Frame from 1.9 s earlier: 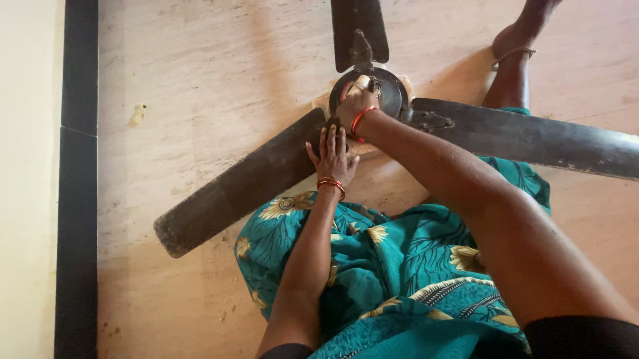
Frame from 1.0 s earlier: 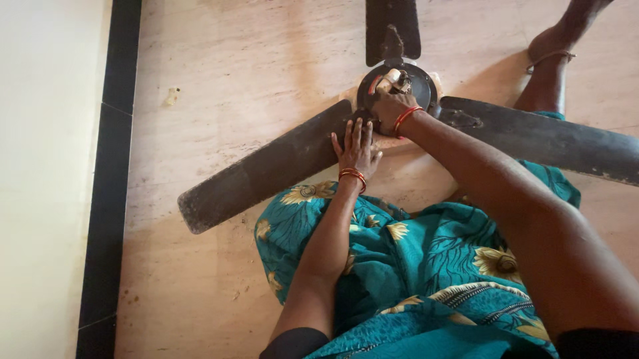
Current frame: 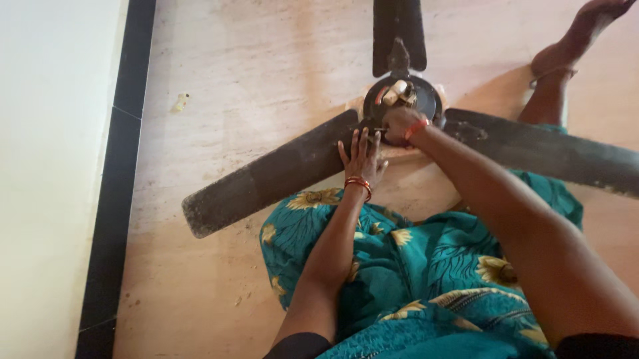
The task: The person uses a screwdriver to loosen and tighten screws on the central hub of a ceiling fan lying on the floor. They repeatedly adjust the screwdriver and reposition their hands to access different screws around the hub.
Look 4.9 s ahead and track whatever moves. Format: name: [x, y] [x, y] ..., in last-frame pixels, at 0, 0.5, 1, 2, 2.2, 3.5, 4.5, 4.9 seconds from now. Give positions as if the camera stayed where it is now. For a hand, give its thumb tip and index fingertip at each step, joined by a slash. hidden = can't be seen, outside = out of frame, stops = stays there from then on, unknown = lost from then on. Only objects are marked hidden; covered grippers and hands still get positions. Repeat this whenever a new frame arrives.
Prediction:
green-handled screwdriver: [389, 130] [416, 191] [416, 183] [416, 190] [415, 191] [393, 98] [370, 105] [367, 107]
left hand: [385, 164]/[377, 132] [397, 187]/[404, 174] [377, 189]/[374, 175] [378, 168]/[368, 139] [380, 170]/[368, 134] [377, 152]/[367, 132] [371, 151]/[368, 126] [370, 150]/[368, 126]
right hand: [396, 134]/[389, 132] [409, 195]/[408, 180] [420, 190]/[420, 180] [419, 180]/[416, 172] [418, 181]/[415, 173] [401, 93]/[402, 71] [374, 103]/[368, 87] [371, 104]/[365, 87]

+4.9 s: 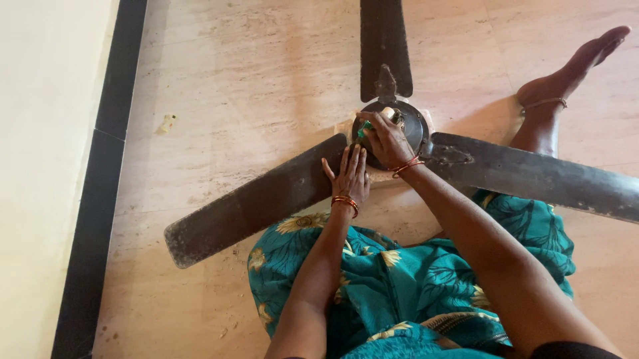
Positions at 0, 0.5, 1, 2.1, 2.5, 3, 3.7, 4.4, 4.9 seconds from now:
green-handled screwdriver: [362, 132] [377, 121] [373, 128] [355, 137] [365, 133] [368, 132] [356, 135] stops
right hand: [367, 129]/[361, 113] [384, 122]/[378, 105] [380, 126]/[376, 110] [351, 136]/[360, 128] [364, 126]/[367, 117] [375, 127]/[372, 122] [358, 133]/[365, 124] [358, 126]/[356, 115] [362, 127]/[358, 116]

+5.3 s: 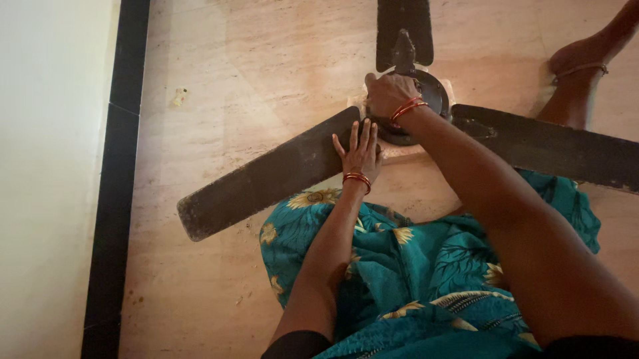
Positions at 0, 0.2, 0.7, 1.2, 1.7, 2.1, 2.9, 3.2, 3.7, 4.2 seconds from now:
green-handled screwdriver: hidden hidden hidden hidden [383, 104] [398, 103] [433, 98] [448, 96] [407, 116] [397, 118]
right hand: [371, 98]/[377, 88] [373, 100]/[375, 94] [375, 104]/[379, 102] [382, 101]/[384, 100] [389, 107]/[391, 102] [376, 104]/[380, 104] [383, 116]/[384, 110] [446, 98]/[447, 91] [412, 120]/[406, 113] [404, 118]/[396, 115]

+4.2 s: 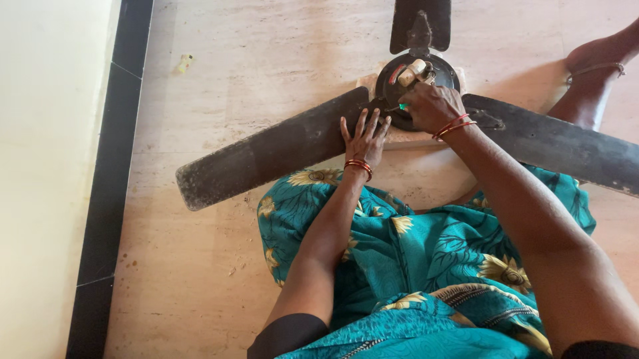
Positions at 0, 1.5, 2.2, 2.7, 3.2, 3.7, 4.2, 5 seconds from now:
green-handled screwdriver: [403, 107] [400, 105] [397, 107] [410, 107] [404, 108] [388, 101] [388, 106] hidden
right hand: [410, 107]/[403, 104] [406, 106]/[400, 101] [406, 109]/[398, 107] [417, 110]/[412, 102] [410, 109]/[404, 105] [392, 111]/[393, 111] [394, 98]/[383, 102] [390, 109]/[386, 94]

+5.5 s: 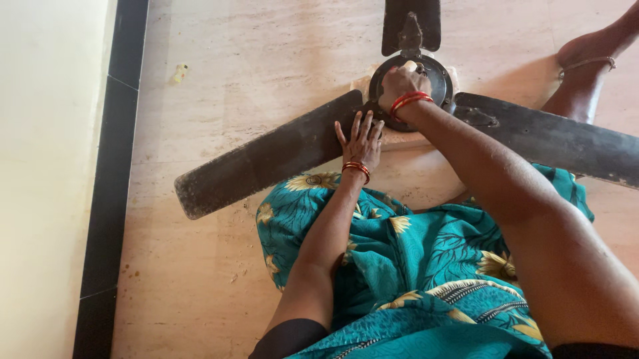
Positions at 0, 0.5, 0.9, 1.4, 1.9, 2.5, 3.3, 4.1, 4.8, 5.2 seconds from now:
green-handled screwdriver: hidden hidden hidden [398, 104] [397, 104] [393, 106] [397, 106] [415, 123] [432, 139] [481, 181]
right hand: [387, 97]/[394, 86] [379, 105]/[378, 101] [384, 104]/[398, 88] [401, 107]/[403, 100] [397, 106]/[399, 101] [396, 110]/[398, 106] [399, 109]/[398, 104] [391, 112]/[397, 111] [429, 145]/[434, 139] [478, 183]/[487, 180]

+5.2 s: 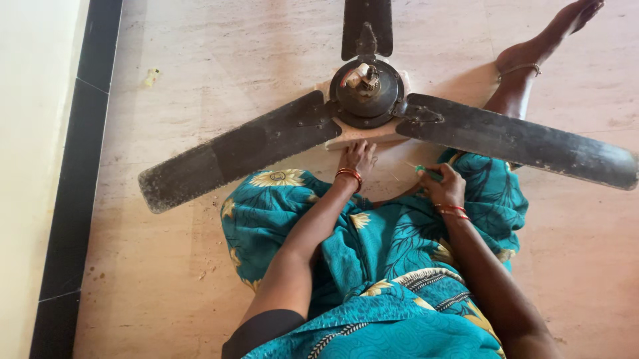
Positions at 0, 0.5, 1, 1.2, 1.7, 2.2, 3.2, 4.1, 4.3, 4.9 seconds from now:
green-handled screwdriver: [423, 171] [416, 180] [447, 130] [442, 102] [425, 87] [399, 194] [383, 251] [452, 162] [444, 156] [430, 147]
left hand: [375, 161]/[373, 146] [379, 147]/[379, 137] [356, 169]/[356, 153] [347, 178]/[349, 162] [334, 171]/[328, 161] [313, 171]/[310, 167] [268, 216]/[270, 207] [377, 127]/[376, 122] [378, 116]/[379, 111] [387, 104]/[387, 101]
right hand: [420, 172]/[429, 170] [416, 184]/[421, 180] [445, 135]/[454, 123] [445, 106]/[446, 95] [427, 91]/[427, 83] [401, 199]/[403, 189] [386, 258]/[391, 247] [453, 165]/[457, 155] [446, 159]/[450, 150] [431, 150]/[433, 142]

